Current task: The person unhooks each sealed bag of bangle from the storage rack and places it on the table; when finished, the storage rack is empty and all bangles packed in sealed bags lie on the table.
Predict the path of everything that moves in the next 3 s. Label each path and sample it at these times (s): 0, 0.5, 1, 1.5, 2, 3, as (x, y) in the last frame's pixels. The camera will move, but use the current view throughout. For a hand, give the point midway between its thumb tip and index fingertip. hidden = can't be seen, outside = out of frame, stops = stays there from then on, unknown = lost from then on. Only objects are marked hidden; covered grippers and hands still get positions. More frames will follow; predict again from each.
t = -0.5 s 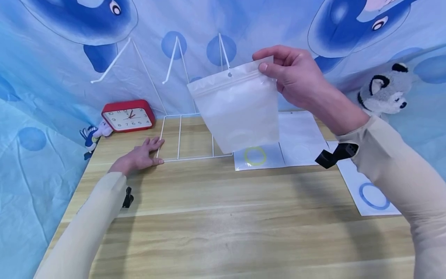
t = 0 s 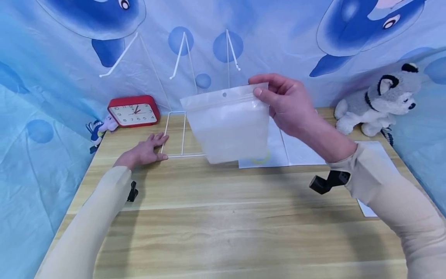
sealed bag with white bangle: (229, 124) (218, 144) (210, 168) (210, 178) (210, 186) hidden
right hand: (248, 84) (236, 112) (230, 131) (223, 132) (221, 144) unknown

